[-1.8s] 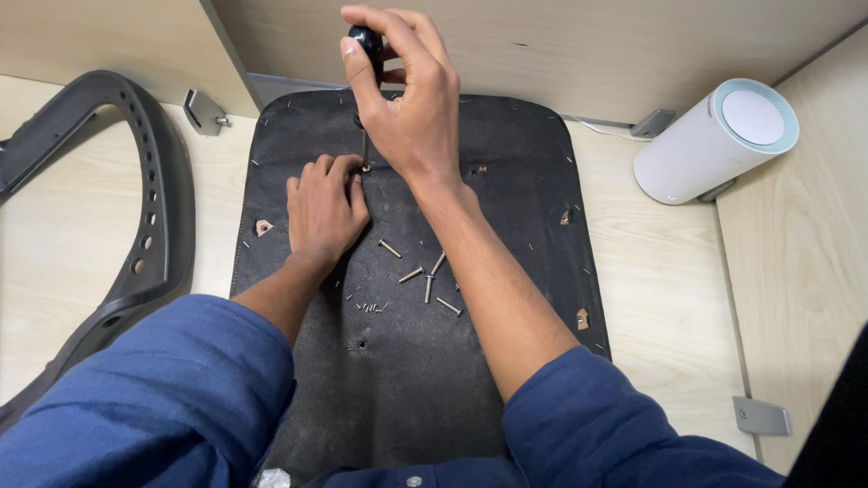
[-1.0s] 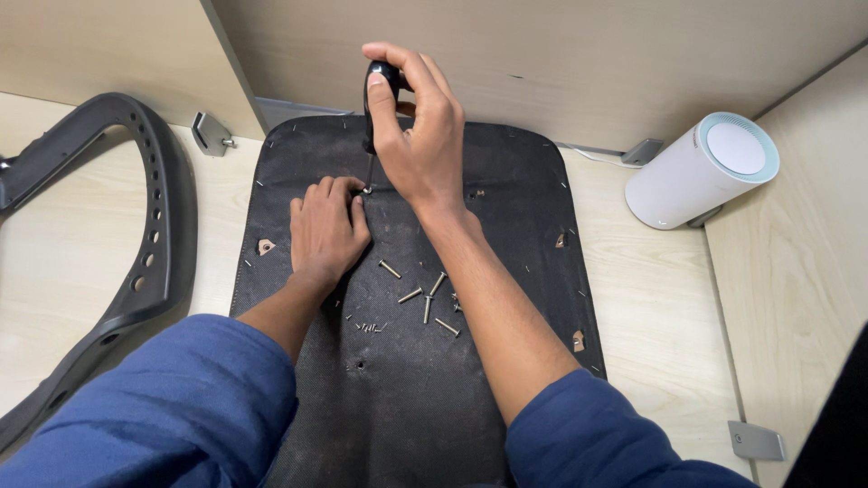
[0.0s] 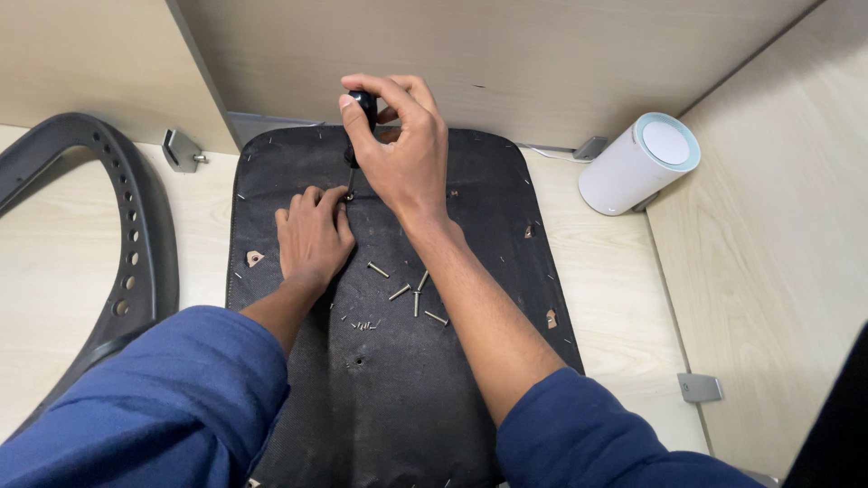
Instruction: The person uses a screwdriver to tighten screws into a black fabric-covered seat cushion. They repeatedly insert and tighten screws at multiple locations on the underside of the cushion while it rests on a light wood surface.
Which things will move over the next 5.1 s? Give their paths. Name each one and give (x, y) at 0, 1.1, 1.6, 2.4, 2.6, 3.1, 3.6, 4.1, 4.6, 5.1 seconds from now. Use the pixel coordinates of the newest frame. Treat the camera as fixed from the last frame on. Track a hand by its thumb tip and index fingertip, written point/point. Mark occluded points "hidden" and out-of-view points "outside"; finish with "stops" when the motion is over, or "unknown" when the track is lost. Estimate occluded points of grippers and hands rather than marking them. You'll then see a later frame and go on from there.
right hand: (346, 101)/(345, 82) (346, 83)/(348, 44) (339, 102)/(357, 63) (361, 99)/(353, 70) (338, 96)/(344, 76) (377, 93)/(364, 67) (383, 91)/(369, 67) (354, 96)/(359, 61) (358, 98)/(354, 68) (354, 98)/(353, 69)

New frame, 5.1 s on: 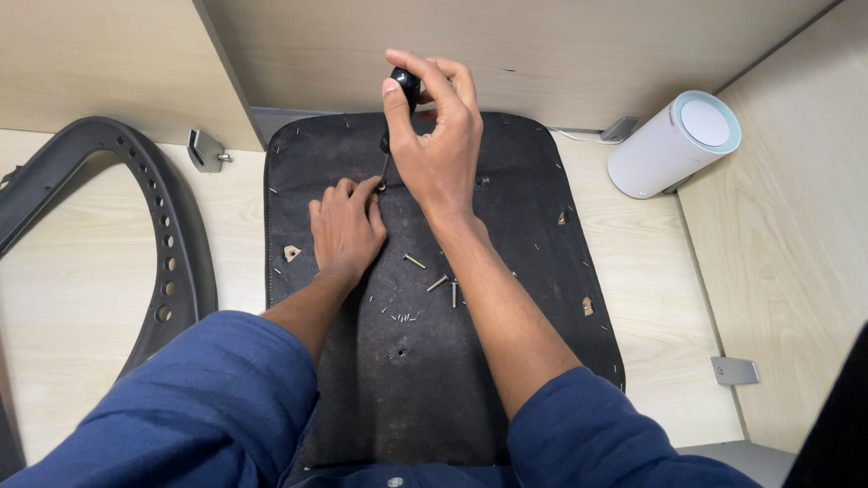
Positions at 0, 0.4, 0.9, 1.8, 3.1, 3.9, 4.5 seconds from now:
right hand: (390, 87)/(388, 57) (386, 85)/(391, 63) (383, 86)/(388, 61) (407, 85)/(396, 54) (400, 84)/(391, 59) (381, 80)/(387, 61) (374, 78)/(375, 56)

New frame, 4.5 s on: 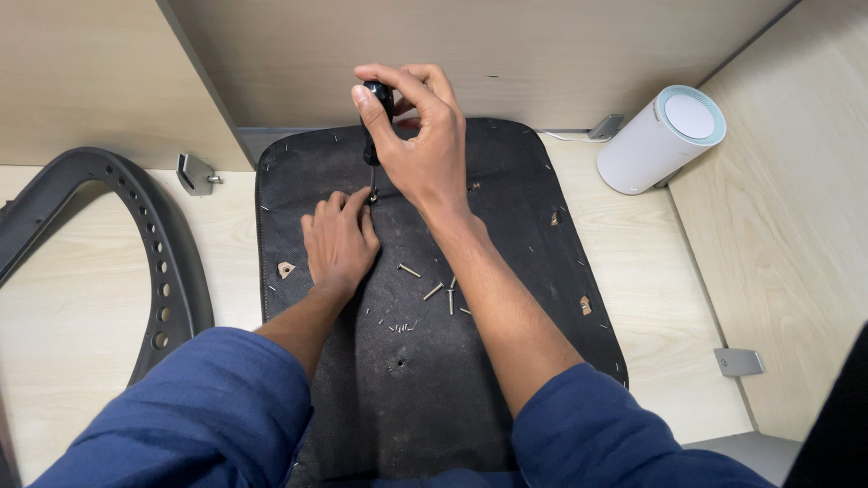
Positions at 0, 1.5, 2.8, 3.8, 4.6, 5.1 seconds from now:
right hand: (359, 95)/(359, 72) (372, 91)/(358, 64) (381, 98)/(368, 62) (351, 98)/(353, 76) (370, 93)/(359, 66) (361, 94)/(361, 66)

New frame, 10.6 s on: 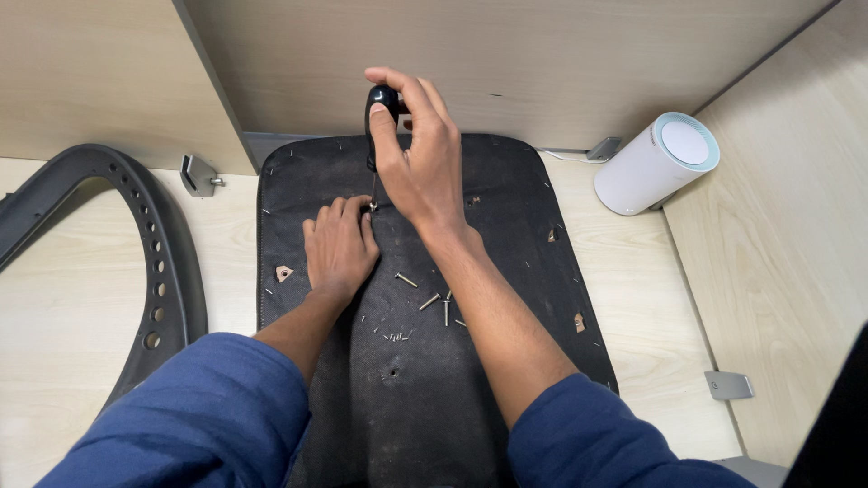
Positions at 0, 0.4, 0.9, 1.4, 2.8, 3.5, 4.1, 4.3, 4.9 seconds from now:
right hand: (378, 107)/(365, 78) (353, 110)/(354, 90) (357, 111)/(360, 86) (379, 106)/(366, 79) (357, 110)/(359, 83) (366, 108)/(367, 79) (374, 108)/(365, 78) (391, 103)/(380, 75) (391, 102)/(384, 74)

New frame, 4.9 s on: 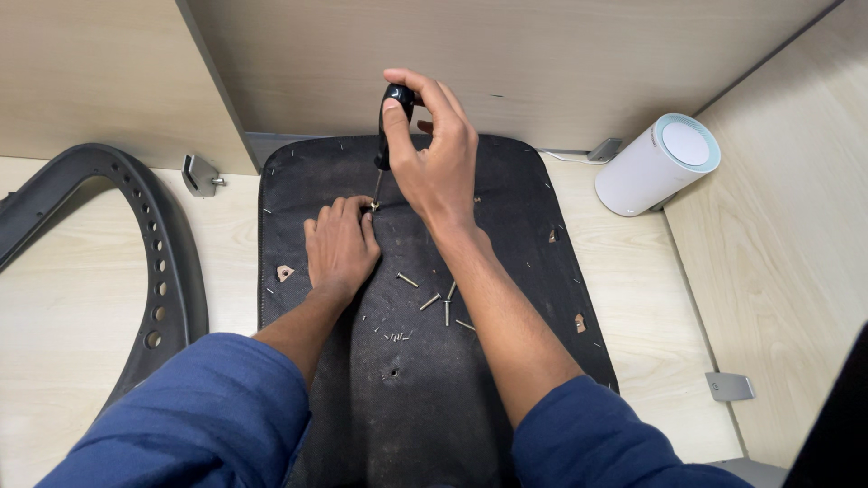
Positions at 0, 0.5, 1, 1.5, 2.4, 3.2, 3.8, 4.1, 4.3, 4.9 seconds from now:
right hand: (392, 103)/(386, 76) (395, 107)/(382, 75) (389, 109)/(384, 71) (372, 111)/(370, 75) (371, 108)/(372, 83) (383, 109)/(379, 75) (375, 109)/(381, 69) (373, 112)/(371, 81) (362, 112)/(366, 82) (374, 105)/(367, 79)

